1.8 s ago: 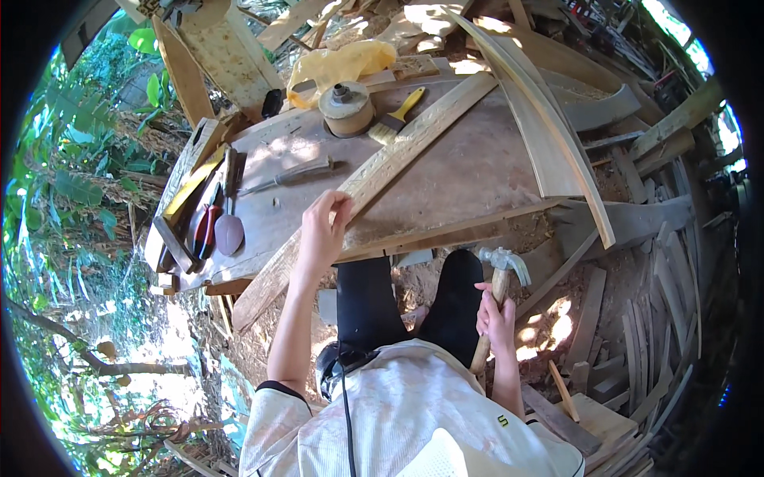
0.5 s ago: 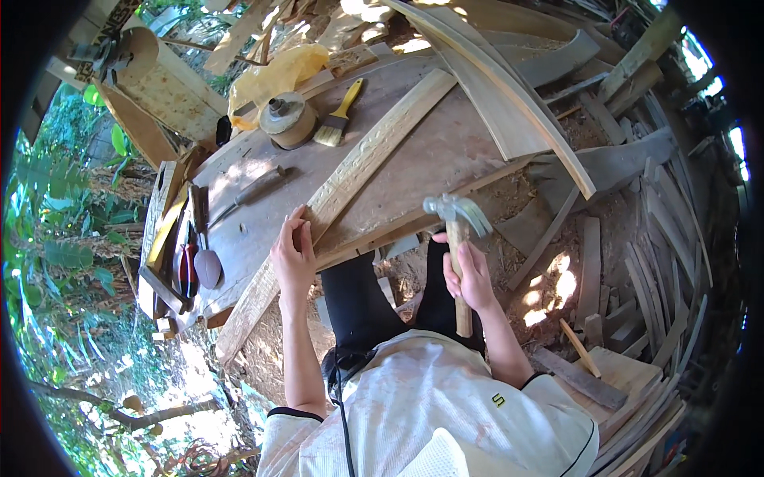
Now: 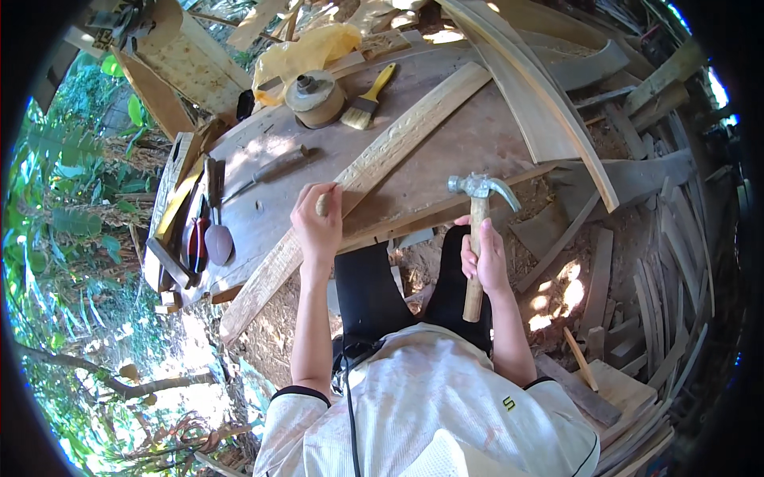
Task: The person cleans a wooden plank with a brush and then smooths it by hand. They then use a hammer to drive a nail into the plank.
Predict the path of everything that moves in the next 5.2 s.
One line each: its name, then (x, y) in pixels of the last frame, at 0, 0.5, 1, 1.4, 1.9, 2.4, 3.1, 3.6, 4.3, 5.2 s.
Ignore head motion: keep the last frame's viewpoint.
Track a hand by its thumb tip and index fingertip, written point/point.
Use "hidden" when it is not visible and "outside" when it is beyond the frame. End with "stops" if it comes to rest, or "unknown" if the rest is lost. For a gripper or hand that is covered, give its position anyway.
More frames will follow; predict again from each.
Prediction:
claw hammer with wooden handle: (479, 233) (481, 231) (481, 231) (482, 232) (433, 221) (398, 211) (410, 206) (417, 212) (402, 211) (415, 200)
left hand: (336, 189)/(332, 187) (351, 170)/(347, 167) (360, 171)/(353, 167) (361, 171)/(354, 166) (363, 171)/(358, 167) (361, 173)/(356, 170) (364, 173)/(360, 169) (364, 173)/(360, 172) (366, 174)/(362, 171) (359, 168)/(355, 164)
right hand: (488, 219)/(456, 224) (491, 219)/(458, 222) (491, 219)/(458, 220) (491, 220)/(458, 221) (435, 205)/(412, 216) (385, 192)/(378, 202) (399, 184)/(388, 194) (407, 185)/(398, 201) (391, 189)/(382, 206) (406, 178)/(399, 196)

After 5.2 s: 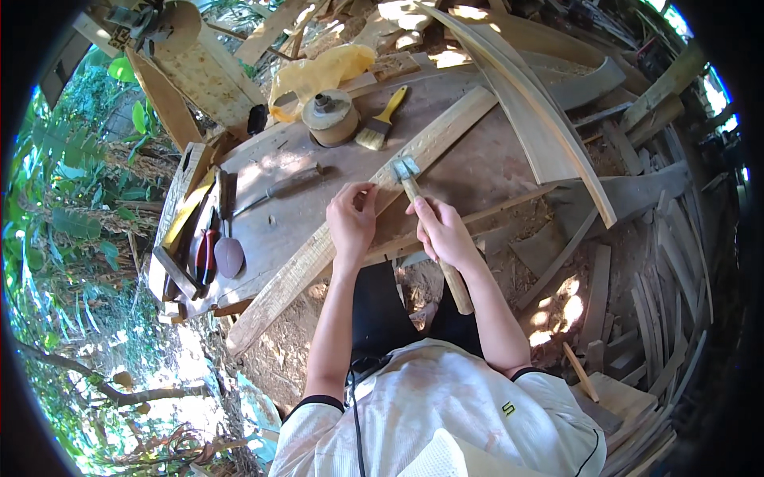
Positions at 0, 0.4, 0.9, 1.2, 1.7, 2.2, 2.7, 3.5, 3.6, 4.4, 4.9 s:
claw hammer with wooden handle: (425, 219) (426, 219) (426, 220) (420, 223) (417, 223) (418, 224) (426, 221) (424, 223) (424, 223) (411, 229) (416, 225)
right hand: (418, 198)/(410, 215) (418, 198)/(410, 215) (419, 198)/(410, 215) (415, 203)/(402, 219) (409, 206)/(396, 220) (410, 203)/(396, 219) (417, 199)/(407, 214) (416, 203)/(405, 218) (415, 203)/(404, 218) (405, 210)/(390, 223) (411, 203)/(397, 220)

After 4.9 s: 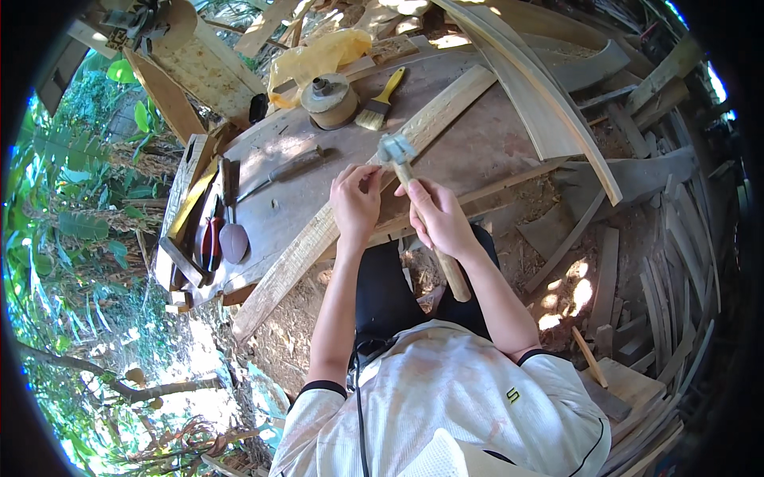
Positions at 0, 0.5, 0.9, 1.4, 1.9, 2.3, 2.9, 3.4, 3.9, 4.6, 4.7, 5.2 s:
claw hammer with wooden handle: (419, 203) (426, 205) (427, 206) (424, 207) (413, 211) (416, 204) (427, 209) (425, 209) (421, 207) (431, 214) stops

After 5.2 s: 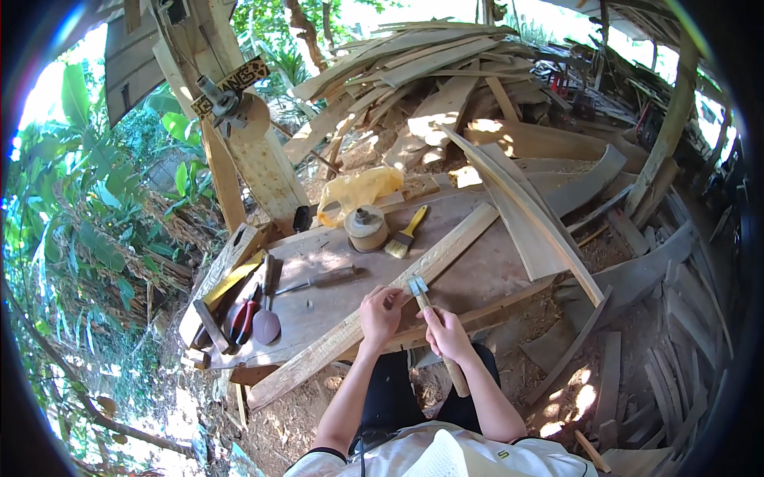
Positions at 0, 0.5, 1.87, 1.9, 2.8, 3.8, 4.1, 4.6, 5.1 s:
claw hammer with wooden handle: (436, 328) (436, 326) (451, 366) (451, 367) (431, 327) (428, 327) (432, 324) (432, 326) (428, 320)
right hand: (427, 309)/(418, 319) (427, 309)/(418, 319) (446, 361)/(433, 361) (445, 360)/(432, 361) (425, 314)/(411, 318) (421, 306)/(412, 313) (425, 304)/(414, 315) (425, 305)/(413, 315) (422, 303)/(408, 310)

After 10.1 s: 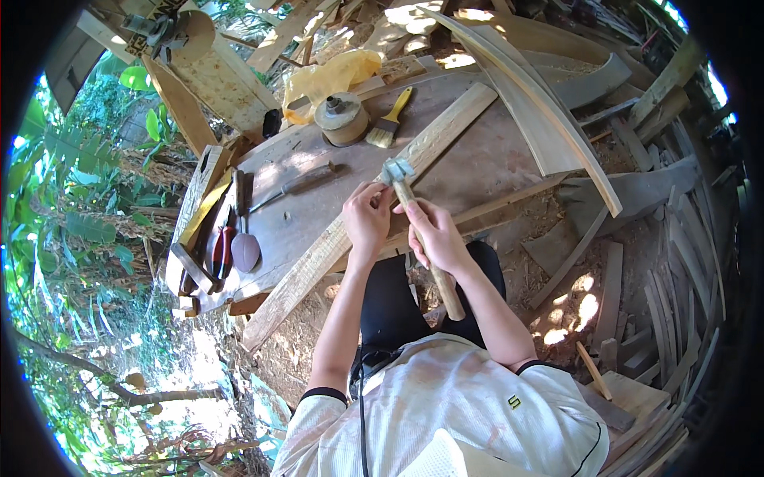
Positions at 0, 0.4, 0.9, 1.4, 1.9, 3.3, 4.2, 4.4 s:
claw hammer with wooden handle: (420, 225) (422, 225) (431, 223) (433, 224) (431, 224) (442, 219) stops
left hand: (387, 190)/(385, 185) (388, 190)/(385, 185) (389, 190)/(388, 186) (388, 188)/(384, 185) (389, 190)/(386, 186) (374, 179)/(372, 176) (383, 176)/(379, 174) (382, 177)/(378, 174)
right hand: (411, 204)/(397, 213) (411, 207)/(398, 215) (423, 200)/(410, 212) (423, 200)/(410, 211) (423, 205)/(408, 213) (432, 198)/(422, 210) stops

